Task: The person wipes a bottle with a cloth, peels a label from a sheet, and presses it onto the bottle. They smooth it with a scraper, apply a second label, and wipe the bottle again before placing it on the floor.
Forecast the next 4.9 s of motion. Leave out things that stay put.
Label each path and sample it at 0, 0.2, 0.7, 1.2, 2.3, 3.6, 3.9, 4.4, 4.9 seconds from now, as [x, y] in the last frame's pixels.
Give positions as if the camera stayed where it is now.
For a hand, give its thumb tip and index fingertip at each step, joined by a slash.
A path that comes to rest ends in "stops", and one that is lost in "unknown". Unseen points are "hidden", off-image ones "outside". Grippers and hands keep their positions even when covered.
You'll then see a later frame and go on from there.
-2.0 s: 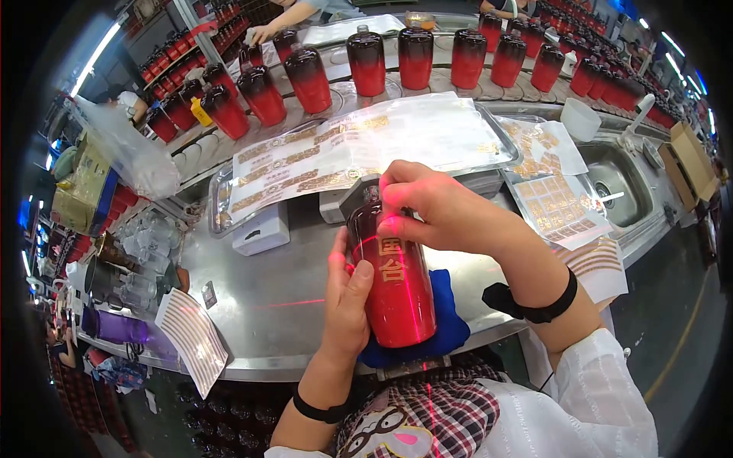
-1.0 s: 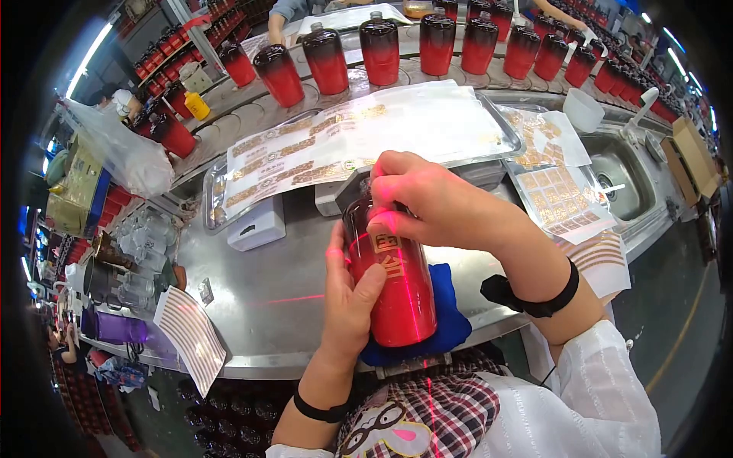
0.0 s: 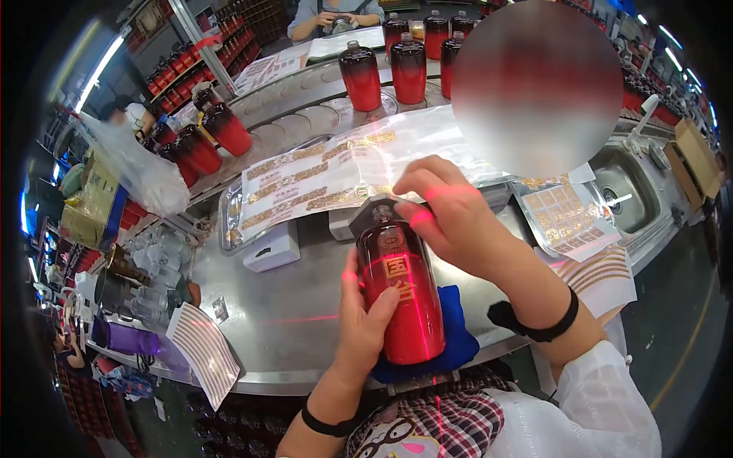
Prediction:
left hand: [394, 286]/[360, 245] [370, 258]/[348, 229] [374, 239]/[369, 220] [378, 240]/[370, 221] [384, 267]/[366, 218] [377, 240]/[376, 219] [383, 242]/[377, 218] [387, 242]/[374, 218] [377, 243]/[376, 218]
right hand: [405, 216]/[401, 195] [422, 266]/[409, 227] [420, 275]/[402, 234] [424, 266]/[409, 227] [425, 227]/[421, 206] [435, 221]/[432, 213] [433, 225]/[427, 216] [422, 222]/[416, 212] [418, 243]/[396, 220]

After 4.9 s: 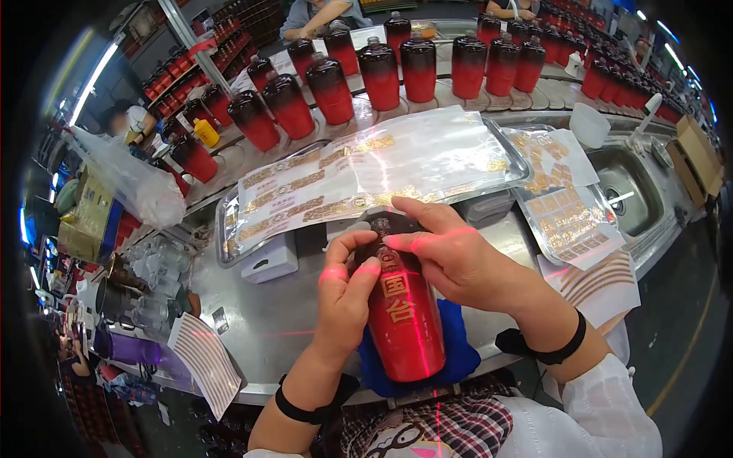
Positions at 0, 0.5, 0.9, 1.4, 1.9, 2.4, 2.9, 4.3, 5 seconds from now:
dark green scraper: hidden hidden hidden hidden hidden hidden hidden [449, 234] [406, 371]
left hand: [374, 261]/[373, 234] [372, 270]/[372, 244] [375, 268]/[374, 253] [378, 267]/[375, 265] [380, 267]/[373, 268] [370, 264]/[370, 263] [362, 258]/[367, 255] [416, 307]/[406, 255] [369, 306]/[335, 250]
right hand: [417, 259]/[393, 237] [407, 262]/[407, 244] [403, 270]/[402, 253] [401, 270]/[400, 254] [402, 270]/[401, 255] [400, 259]/[401, 246] [399, 247]/[402, 239] [451, 244]/[448, 209] [419, 366]/[405, 351]

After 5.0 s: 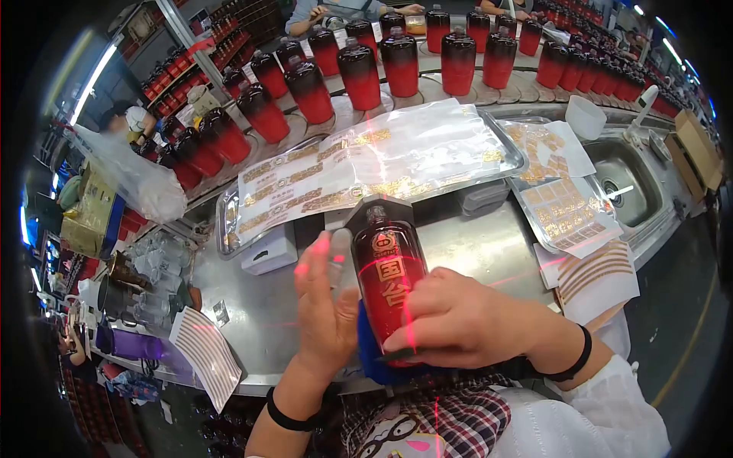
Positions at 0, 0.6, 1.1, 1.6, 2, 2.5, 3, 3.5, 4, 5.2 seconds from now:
red and black bottle with gold characters: [393, 286] [398, 296] [400, 299] [401, 296] [403, 300] [402, 297] [398, 301] [388, 287] [391, 283] [394, 283]
dark green scraper: [401, 353] [402, 323] [439, 284] [442, 284] [441, 286] [450, 288] hidden hidden hidden hidden
left hand: [364, 289]/[331, 235] [384, 325]/[349, 267] [405, 326]/[380, 257] [401, 341]/[400, 291] [406, 330]/[410, 274] [403, 336]/[403, 282] [391, 319]/[384, 265] [397, 356]/[384, 305] [394, 354]/[387, 309] [378, 345]/[366, 303]
right hand: [414, 348]/[400, 332] [422, 342]/[413, 335] [440, 267]/[436, 261] [445, 273]/[441, 271] [444, 273]/[440, 272] [451, 280]/[451, 270] [499, 189]/[458, 171] [407, 159]/[403, 145] [453, 137]/[432, 138] [355, 131]/[360, 126]

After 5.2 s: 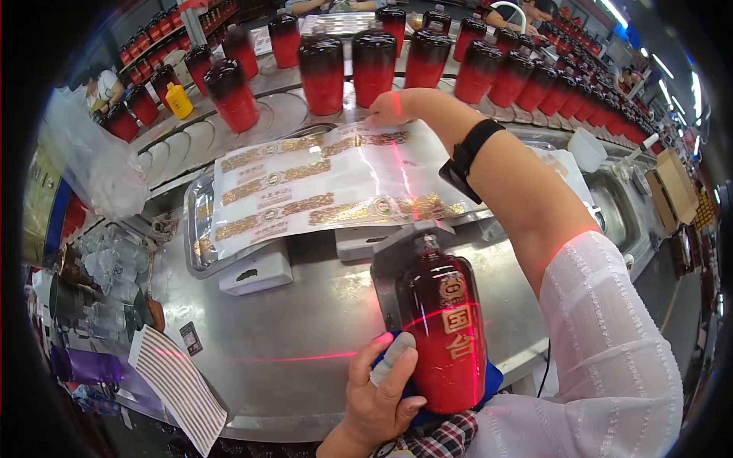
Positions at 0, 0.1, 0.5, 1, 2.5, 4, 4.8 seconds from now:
red and black bottle with gold characters: [446, 327] [442, 327] [440, 329] [449, 339] [449, 339] [452, 339] [455, 342]
clear label with small gold text: [353, 129] [345, 132] [349, 113] [426, 291] [465, 399] [459, 388] [461, 391]
left hand: [429, 397]/[415, 353] [428, 395]/[413, 350] [420, 391]/[398, 343] [401, 297]/[387, 274] [454, 403]/[445, 401] [439, 392]/[426, 396] [438, 395]/[429, 400]
right hand: [370, 127]/[372, 121] [362, 127]/[368, 122] [361, 110]/[364, 106] [446, 309]/[434, 280] [485, 403]/[493, 392] [483, 383]/[493, 374] [489, 386]/[495, 377]

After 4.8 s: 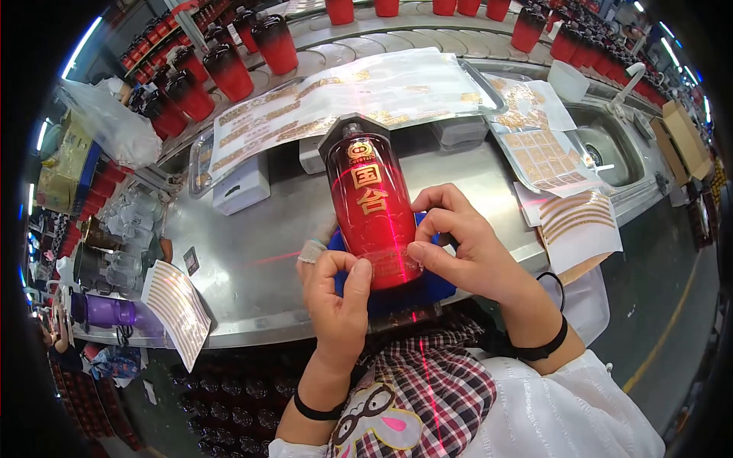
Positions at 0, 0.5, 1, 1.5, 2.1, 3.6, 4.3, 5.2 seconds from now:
left hand: [364, 265]/[360, 275] [362, 266]/[362, 276] [365, 262]/[357, 272] [363, 266]/[358, 275] [353, 256]/[354, 259] [362, 249]/[336, 216] [364, 252]/[339, 214] [368, 257]/[338, 215]
right hand: [412, 253]/[423, 248] [412, 258]/[422, 253] [410, 250]/[424, 246] [410, 252]/[422, 246] [465, 95]/[478, 96] [409, 250]/[421, 246] [409, 253]/[421, 246] [409, 251]/[422, 239]

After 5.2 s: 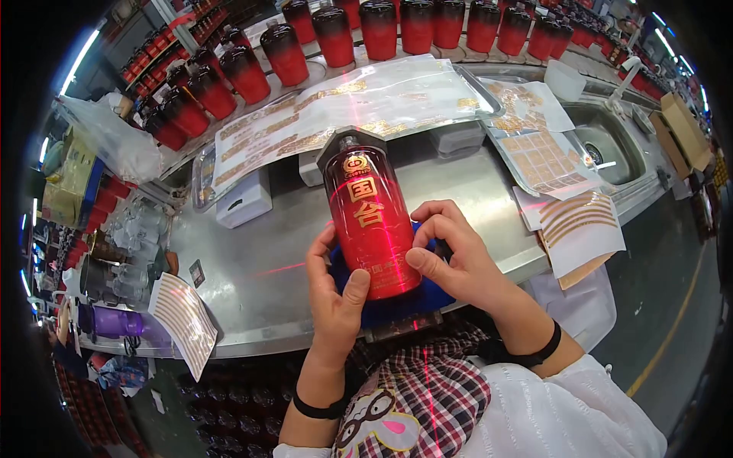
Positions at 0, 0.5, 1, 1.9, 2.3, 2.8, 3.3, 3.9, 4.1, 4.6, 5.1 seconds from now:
dark green scraper: hidden hidden hidden [445, 242] [431, 255] [430, 270] [421, 273] [426, 270] [427, 268] [433, 255] [491, 170]
left hand: [366, 269]/[337, 228] [365, 270]/[336, 227] [369, 272]/[335, 228] [368, 272]/[337, 228] [371, 273]/[337, 228] [372, 270]/[336, 228] [368, 293]/[333, 242] [337, 279]/[313, 242] [349, 262]/[327, 230] [361, 274]/[331, 224] [384, 306]/[367, 268]
right hand: [406, 261]/[420, 249] [403, 270]/[421, 250] [403, 274]/[422, 252] [448, 261]/[442, 224] [439, 287]/[407, 260] [435, 267]/[430, 236] [419, 269]/[415, 253] [421, 256]/[420, 246] [422, 256]/[421, 244] [428, 255]/[430, 234] [504, 175]/[475, 147]

